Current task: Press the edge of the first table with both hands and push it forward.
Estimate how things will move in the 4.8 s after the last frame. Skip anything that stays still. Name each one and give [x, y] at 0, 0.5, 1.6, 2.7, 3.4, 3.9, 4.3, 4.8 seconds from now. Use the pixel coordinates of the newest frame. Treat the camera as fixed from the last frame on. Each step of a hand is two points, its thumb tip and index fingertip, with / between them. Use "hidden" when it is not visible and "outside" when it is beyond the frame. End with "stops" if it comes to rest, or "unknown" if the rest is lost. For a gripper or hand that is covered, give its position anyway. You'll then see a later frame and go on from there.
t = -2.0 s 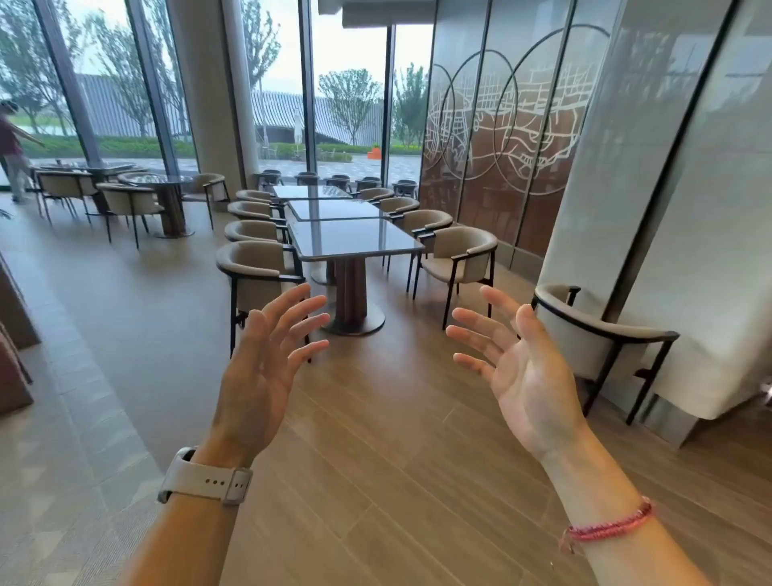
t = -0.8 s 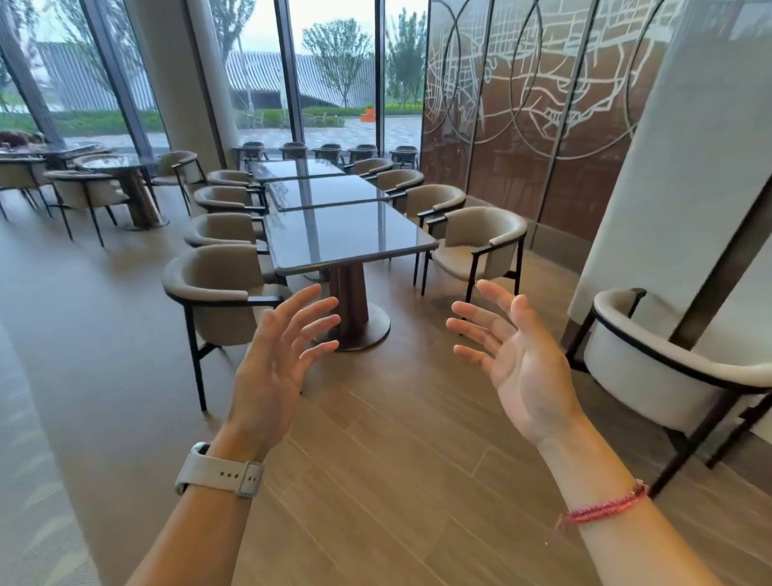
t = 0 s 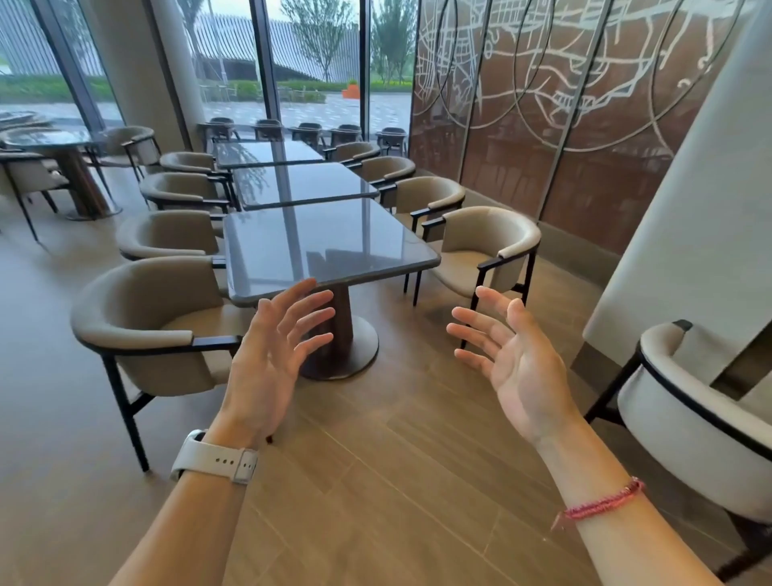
left hand: [281, 293]/[316, 280] [354, 218]/[361, 225] [356, 182]/[361, 196] [371, 245]/[368, 248] [371, 267]/[359, 263] stops
right hand: [510, 303]/[476, 290] [476, 227]/[458, 227] [414, 178]/[410, 193] [398, 236]/[395, 239] [387, 262]/[389, 257] stops

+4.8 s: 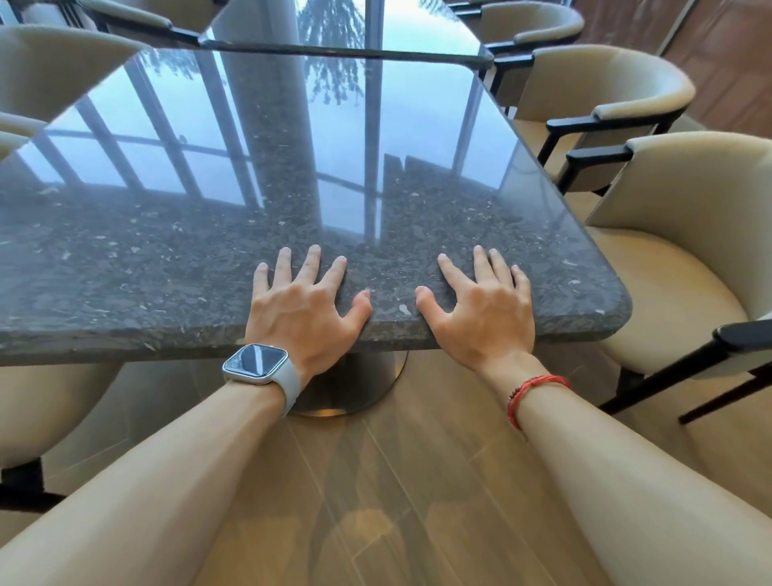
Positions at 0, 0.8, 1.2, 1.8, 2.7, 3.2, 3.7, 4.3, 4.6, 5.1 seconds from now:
dark speckled stone-top pedestal table: [308, 175] [308, 177] [307, 175] [316, 175] [318, 170] [323, 171] [297, 171] [299, 154] stops
left hand: [365, 292]/[339, 257] [366, 291]/[339, 256] [367, 291]/[340, 256] [379, 283]/[348, 251] [394, 269]/[361, 241] [397, 266]/[364, 239] [389, 272]/[360, 257] [14, 63]/[138, 111] outside outside
right hand: [425, 287]/[444, 258] [427, 288]/[442, 261] [426, 286]/[441, 259] [437, 276]/[447, 251] [453, 259]/[457, 239] [458, 257]/[460, 235] [438, 274]/[456, 243] [328, 63]/[314, 86] outside/[55, 41] outside/[8, 142]

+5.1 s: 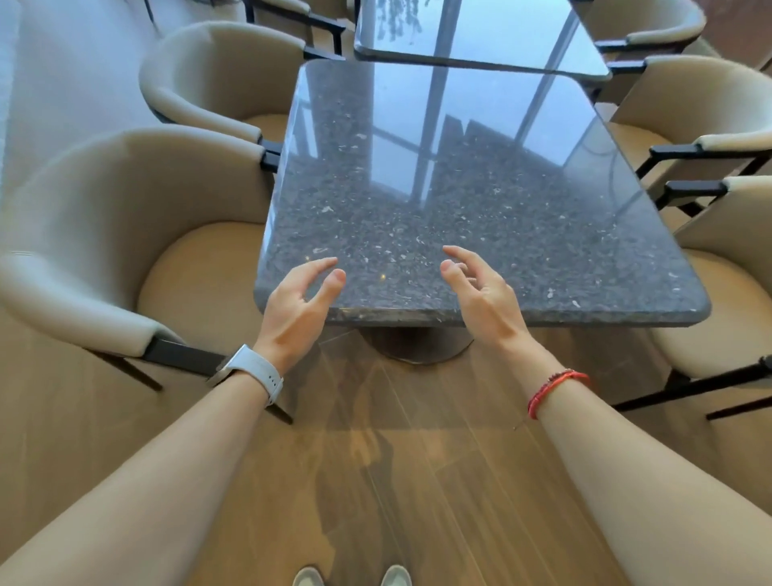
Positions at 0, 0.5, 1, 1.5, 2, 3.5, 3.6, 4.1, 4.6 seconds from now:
dark speckled stone-top pedestal table: [458, 179] [458, 179] [449, 200] [451, 195] [446, 197] [433, 201] [431, 201] [422, 206] [429, 205]
left hand: [339, 267]/[339, 255] [353, 276]/[343, 261] [355, 287]/[340, 264] [356, 287]/[343, 263] [356, 286]/[342, 263] [337, 266]/[327, 244] stops
right hand: [445, 260]/[440, 245] [422, 275]/[430, 260] [414, 286]/[428, 261] [412, 287]/[428, 259] [416, 285]/[428, 264] [395, 272]/[409, 260] [393, 270]/[407, 258] [390, 269]/[404, 253] [392, 270]/[405, 251]

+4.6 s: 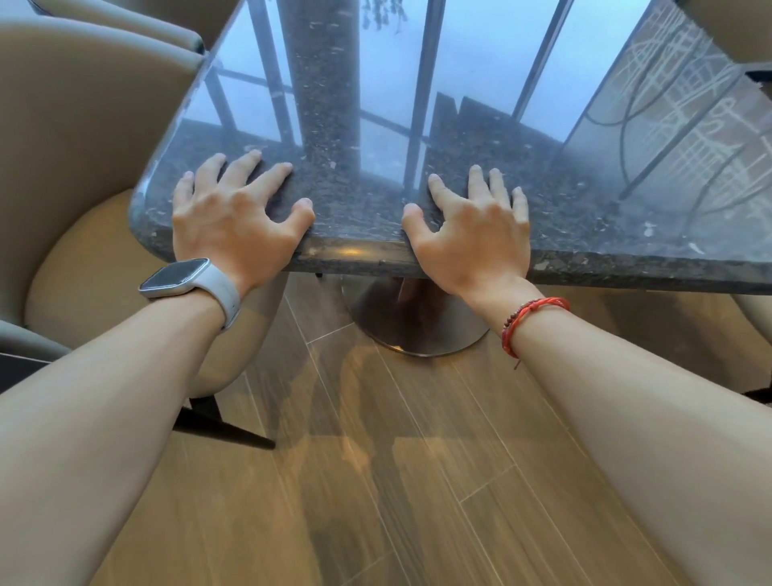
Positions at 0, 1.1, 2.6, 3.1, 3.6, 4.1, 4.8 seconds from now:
dark speckled stone-top pedestal table: [470, 97] outside [518, 96] [522, 104] [512, 132] [511, 125] [509, 125]
left hand: [304, 196]/[286, 164] [326, 63]/[342, 63] [506, 218]/[471, 177] [501, 216]/[468, 178] [500, 212]/[467, 183] stops
right hand: [412, 206]/[431, 180] [525, 99]/[526, 86] [629, 219]/[640, 186] [636, 215]/[644, 188] [656, 220]/[642, 196] stops

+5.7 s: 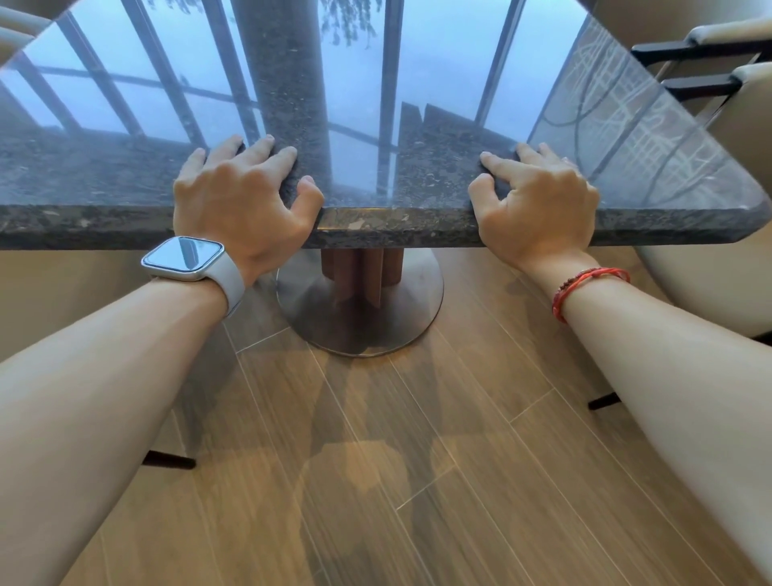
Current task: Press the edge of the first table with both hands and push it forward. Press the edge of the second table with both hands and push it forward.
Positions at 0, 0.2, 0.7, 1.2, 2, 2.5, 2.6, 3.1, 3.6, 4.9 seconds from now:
dark speckled stone-top pedestal table: [345, 93] [344, 91] [345, 89] [357, 87] [363, 49] stops

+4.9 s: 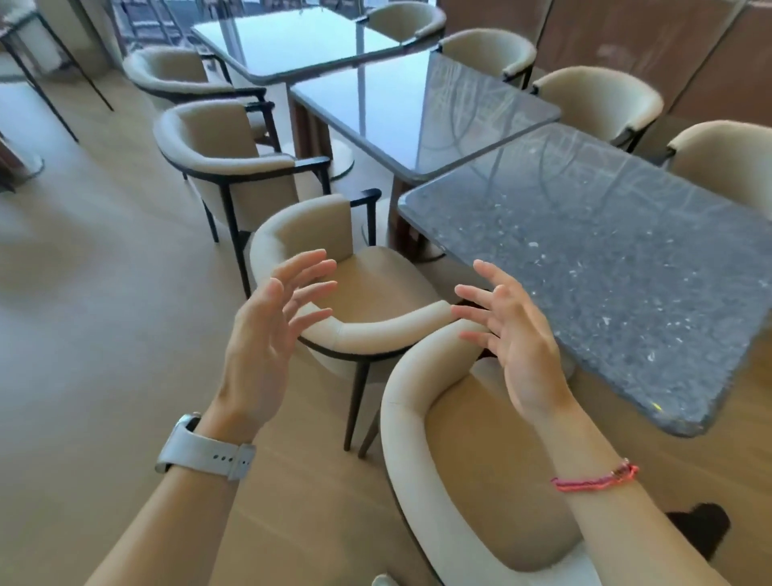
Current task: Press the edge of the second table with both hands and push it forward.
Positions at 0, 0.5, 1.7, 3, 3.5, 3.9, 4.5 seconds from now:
dark speckled stone-top pedestal table: [591, 248] [591, 248] [591, 248] [557, 240] stops
left hand: [289, 275]/[323, 253] [298, 184]/[346, 188] [477, 226]/[488, 234] [491, 257]/[498, 246] stops
right hand: [496, 283]/[470, 261] [452, 251]/[455, 234] [538, 276]/[546, 277] [538, 289]/[565, 288] stops

